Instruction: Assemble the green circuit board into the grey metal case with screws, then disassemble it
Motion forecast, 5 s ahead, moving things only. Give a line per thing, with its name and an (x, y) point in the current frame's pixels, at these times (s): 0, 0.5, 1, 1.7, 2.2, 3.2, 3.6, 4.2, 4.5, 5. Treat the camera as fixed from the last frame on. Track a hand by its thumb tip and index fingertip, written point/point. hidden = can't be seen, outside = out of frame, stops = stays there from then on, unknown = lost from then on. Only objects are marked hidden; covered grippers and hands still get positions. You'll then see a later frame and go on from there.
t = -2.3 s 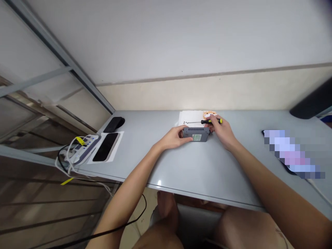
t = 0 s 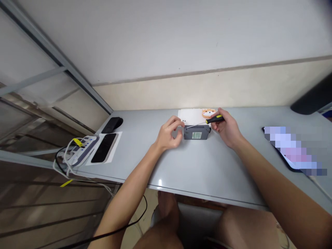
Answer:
black and yellow screwdriver: (213, 120) (215, 119) (206, 120) (207, 119) (227, 116) (226, 118) (226, 119) (221, 115) (205, 120) (203, 121)
grey metal case cover: (197, 129) (197, 129) (197, 129) (190, 128) (194, 129) (195, 130) (194, 130) (197, 130) (202, 132) (197, 132)
grey metal case base: (197, 135) (197, 134) (197, 135) (189, 133) (195, 134) (196, 134) (195, 135) (198, 137) (203, 139) (197, 139)
small black screw: hidden hidden hidden (187, 119) (199, 124) hidden hidden hidden hidden hidden
left hand: (179, 131)/(183, 130) (180, 132)/(186, 132) (188, 132)/(189, 128) (182, 127)/(185, 127) (188, 131)/(193, 129) (190, 130)/(196, 127) (190, 131)/(197, 128) (192, 134)/(200, 131) (196, 138)/(205, 135) (189, 135)/(189, 129)
right hand: (216, 105)/(212, 118) (218, 105)/(215, 117) (204, 113)/(203, 119) (206, 110)/(204, 118) (231, 107)/(231, 115) (228, 110)/(230, 116) (228, 112)/(229, 116) (224, 108)/(224, 113) (204, 116)/(202, 119) (201, 117)/(199, 120)

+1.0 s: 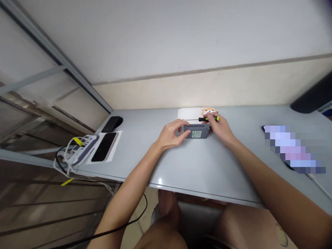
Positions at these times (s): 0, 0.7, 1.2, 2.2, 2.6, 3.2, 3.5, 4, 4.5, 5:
black and yellow screwdriver: (205, 119) (207, 118) (227, 115) (226, 117) (226, 118) (221, 114) (205, 119) (203, 120) (213, 114) (216, 114)
grey metal case cover: (197, 128) (190, 127) (193, 128) (195, 129) (194, 129) (197, 129) (202, 131) (197, 131) (197, 136) (198, 139)
grey metal case base: (197, 133) (189, 132) (194, 133) (196, 133) (195, 134) (198, 136) (203, 138) (197, 138) (196, 133) (197, 136)
small black screw: hidden (187, 118) (199, 123) hidden hidden hidden hidden hidden hidden hidden
left hand: (188, 130)/(189, 127) (182, 126)/(185, 126) (188, 129)/(193, 128) (190, 129)/(196, 126) (190, 130)/(197, 126) (191, 132)/(199, 130) (196, 137)/(205, 134) (188, 134)/(189, 127) (189, 128)/(189, 128) (190, 131)/(191, 132)
right hand: (204, 112)/(203, 118) (206, 109)/(204, 117) (231, 106)/(231, 113) (228, 109)/(230, 115) (228, 110)/(229, 115) (224, 107)/(224, 112) (204, 115)/(202, 118) (201, 116)/(199, 118) (219, 105)/(214, 113) (221, 104)/(215, 112)

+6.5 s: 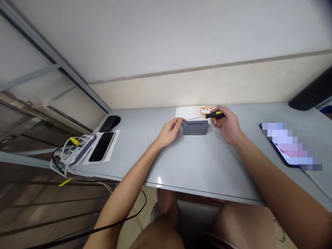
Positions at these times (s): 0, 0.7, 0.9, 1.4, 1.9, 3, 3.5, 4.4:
black and yellow screwdriver: (212, 115) (212, 116) (211, 116) (212, 115) (212, 116) (200, 120) (208, 116) (219, 115)
grey metal case cover: (195, 128) (195, 128) (195, 128) (195, 128) (195, 128) (183, 130) (185, 129) (189, 130)
left hand: (182, 119)/(185, 123) (184, 129)/(184, 124) (184, 129)/(185, 123) (184, 128)/(185, 122) (184, 129)/(185, 123) (169, 128)/(174, 124) (179, 126)/(183, 121) (187, 129)/(191, 124)
right hand: (215, 105)/(212, 114) (214, 107)/(212, 114) (214, 108)/(212, 114) (214, 108)/(212, 114) (215, 111)/(211, 115) (199, 116)/(196, 119) (209, 111)/(206, 114) (221, 109)/(221, 113)

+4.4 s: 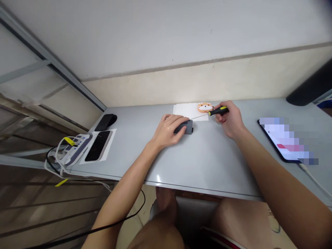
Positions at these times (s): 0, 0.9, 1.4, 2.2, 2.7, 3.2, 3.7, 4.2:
black and yellow screwdriver: (216, 111) (219, 110) (220, 108) (220, 108) (212, 111) (216, 112) (220, 124) (199, 133)
left hand: (184, 126)/(189, 121) (186, 127)/(191, 119) (172, 119)/(176, 122) (178, 120)/(180, 124) (183, 126)/(182, 125) (184, 124)/(184, 123) (182, 124)/(184, 125) (182, 124)/(184, 126)
right hand: (218, 105)/(218, 109) (222, 103)/(220, 108) (223, 102)/(220, 107) (223, 100)/(220, 106) (214, 106)/(211, 111) (216, 104)/(216, 114) (217, 114)/(220, 127) (197, 124)/(197, 136)

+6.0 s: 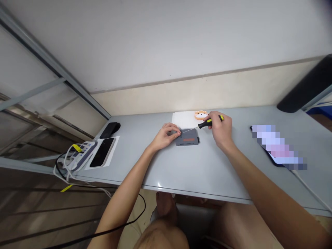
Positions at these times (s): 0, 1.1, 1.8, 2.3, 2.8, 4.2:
black and yellow screwdriver: (206, 123) (203, 124) (206, 121) (211, 119) (210, 119) (214, 121)
grey metal case cover: (187, 137) (187, 137) (187, 137) (187, 137) (187, 137) (188, 144)
left hand: (181, 133)/(180, 135) (181, 136)/(180, 136) (178, 129)/(179, 130) (178, 124)/(179, 124) (184, 139)/(183, 134) (188, 139)/(187, 137)
right hand: (210, 116)/(204, 122) (205, 115)/(200, 121) (210, 114)/(204, 119) (215, 112)/(209, 117) (215, 113)/(209, 118) (219, 114)/(213, 120)

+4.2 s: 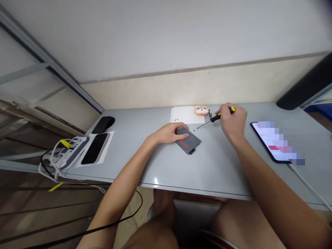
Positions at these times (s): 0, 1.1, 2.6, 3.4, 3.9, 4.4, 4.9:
black and yellow screwdriver: (217, 117) (211, 116) (211, 117) (212, 116) (211, 116) (213, 115) (224, 125)
grey metal case cover: (188, 140) (185, 144) (191, 147) (190, 146) (190, 146) (190, 146) (192, 142)
left hand: (188, 136)/(187, 133) (175, 117)/(176, 119) (187, 139)/(185, 136) (186, 125)/(187, 127) (180, 119)/(180, 121) (177, 118)/(179, 120) (186, 150)/(190, 133)
right hand: (222, 109)/(215, 115) (216, 109)/(210, 114) (215, 109)/(209, 116) (215, 109)/(210, 114) (215, 109)/(210, 113) (217, 108)/(213, 113) (221, 115)/(224, 125)

